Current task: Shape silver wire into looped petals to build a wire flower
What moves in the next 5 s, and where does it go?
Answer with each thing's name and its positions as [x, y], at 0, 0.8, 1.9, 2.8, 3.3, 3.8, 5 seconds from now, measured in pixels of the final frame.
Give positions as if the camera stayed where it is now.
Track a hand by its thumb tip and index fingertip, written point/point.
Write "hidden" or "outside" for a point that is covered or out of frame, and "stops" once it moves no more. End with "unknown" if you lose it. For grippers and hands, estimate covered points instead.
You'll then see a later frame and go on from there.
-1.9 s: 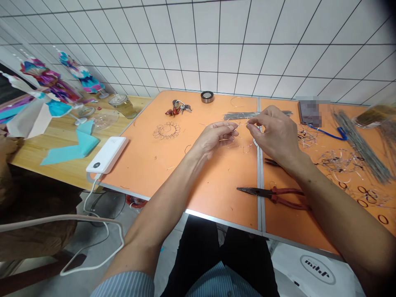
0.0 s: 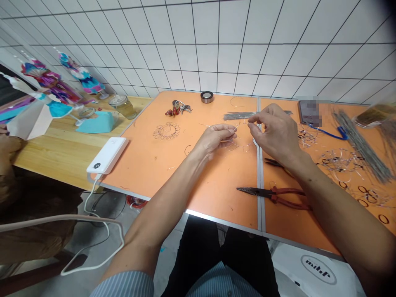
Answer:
left hand: [236, 130]/[235, 131] [230, 128]/[227, 124] [238, 126]/[234, 126] [235, 121]/[230, 125] [232, 122]/[231, 126] [231, 123]/[232, 127] [233, 129]/[231, 130]
right hand: [254, 122]/[249, 124] [261, 117]/[255, 117] [255, 125]/[255, 129] [252, 128]/[251, 133] [251, 129]/[251, 134] [251, 130]/[251, 135] [253, 127]/[255, 132]

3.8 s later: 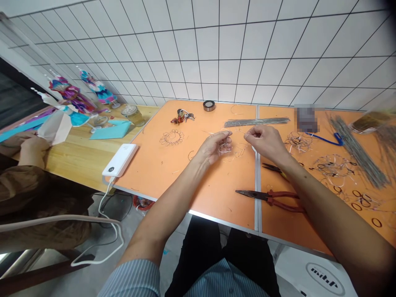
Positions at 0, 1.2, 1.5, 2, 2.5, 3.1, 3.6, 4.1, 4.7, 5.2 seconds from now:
silver wire flower with looped petals: [236, 144] [239, 144] [237, 140] [234, 129] [236, 133] [237, 129] [236, 127] [236, 131] [236, 125] [239, 122]
left hand: [230, 131]/[231, 134] [232, 136]/[230, 137] [229, 133]/[227, 135] [218, 127]/[218, 127] [226, 129]/[225, 130] [230, 130]/[226, 131] [225, 130]/[222, 130] [225, 133]/[225, 132] [225, 128]/[222, 130] [229, 130]/[229, 130]
right hand: [249, 137]/[249, 142] [251, 134]/[252, 139] [252, 130]/[254, 136] [246, 130]/[247, 134] [240, 131]/[247, 133] [241, 131]/[248, 133] [245, 132]/[245, 130] [241, 136]/[241, 133] [246, 128]/[250, 129] [244, 119]/[248, 129]

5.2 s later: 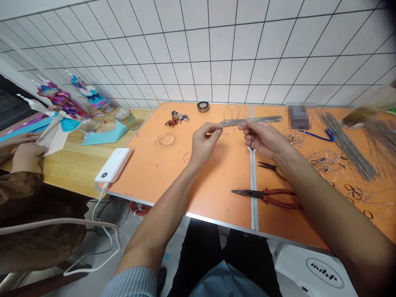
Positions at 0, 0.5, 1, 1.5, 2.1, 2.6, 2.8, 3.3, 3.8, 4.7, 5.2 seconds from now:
silver wire flower with looped petals: [232, 122] [235, 121] [232, 125] [233, 131] [229, 139] [226, 143] [225, 143] [229, 139] [227, 139] [233, 130] [233, 138]
left hand: [223, 130]/[222, 131] [222, 135]/[226, 138] [219, 135]/[226, 139] [221, 130]/[217, 120] [221, 122]/[218, 133] [223, 123]/[218, 137] [221, 122]/[217, 137] [218, 120]/[219, 131] [217, 126]/[217, 127] [222, 130]/[227, 130] [215, 133]/[226, 130]
right hand: [237, 118]/[242, 128] [248, 109]/[248, 126] [240, 128]/[243, 133] [240, 133]/[248, 137] [233, 139]/[244, 143] [231, 140]/[239, 146] [230, 140]/[236, 147] [233, 138]/[242, 141] [233, 136]/[242, 140] [241, 128]/[237, 126] [242, 118]/[238, 134]

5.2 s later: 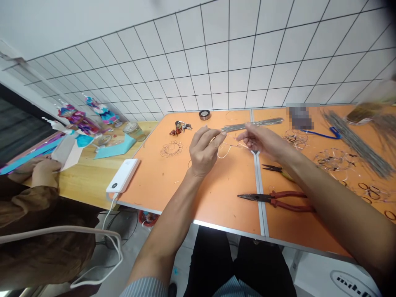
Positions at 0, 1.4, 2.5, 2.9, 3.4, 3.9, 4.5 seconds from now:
left hand: [216, 138]/[227, 135] [229, 137]/[227, 134] [221, 134]/[221, 137] [223, 136]/[223, 138] [225, 137]/[224, 140] [226, 137]/[223, 141] [227, 140]/[225, 139]
right hand: [241, 122]/[239, 138] [246, 128]/[248, 133] [253, 128]/[249, 121] [249, 129]/[243, 129] [248, 128]/[243, 130] [249, 129]/[243, 133] [245, 130]/[242, 135]

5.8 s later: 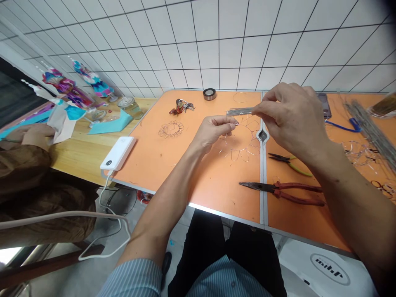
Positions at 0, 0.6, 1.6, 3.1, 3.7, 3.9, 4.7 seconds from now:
left hand: [237, 126]/[236, 125] [238, 127]/[237, 125] [238, 128]/[236, 127] [240, 125]/[234, 129] [235, 117]/[229, 124] stops
right hand: [260, 108]/[249, 116] [259, 110]/[248, 118] [259, 110]/[250, 117] [259, 110]/[251, 116] [259, 116]/[244, 122] [263, 115]/[243, 125] [261, 118]/[243, 126]

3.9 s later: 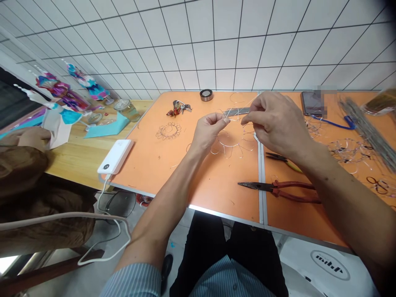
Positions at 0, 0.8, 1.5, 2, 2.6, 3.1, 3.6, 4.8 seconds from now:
silver wire flower with looped petals: [233, 134] [232, 134] [233, 135] [234, 137] [235, 140] [236, 138] [237, 136] [239, 139]
left hand: [231, 117]/[226, 124] [232, 116]/[226, 124] [232, 118]/[227, 124] [235, 120]/[230, 126] [241, 122]/[233, 128] [237, 122]/[233, 128] [236, 121]/[230, 128] [241, 124]/[233, 129]
right hand: [260, 115]/[240, 125] [258, 118]/[240, 126] [262, 107]/[250, 101] [251, 110]/[244, 112] [252, 109]/[245, 121] [252, 110]/[241, 115] [259, 106]/[250, 116] [249, 120]/[240, 125]

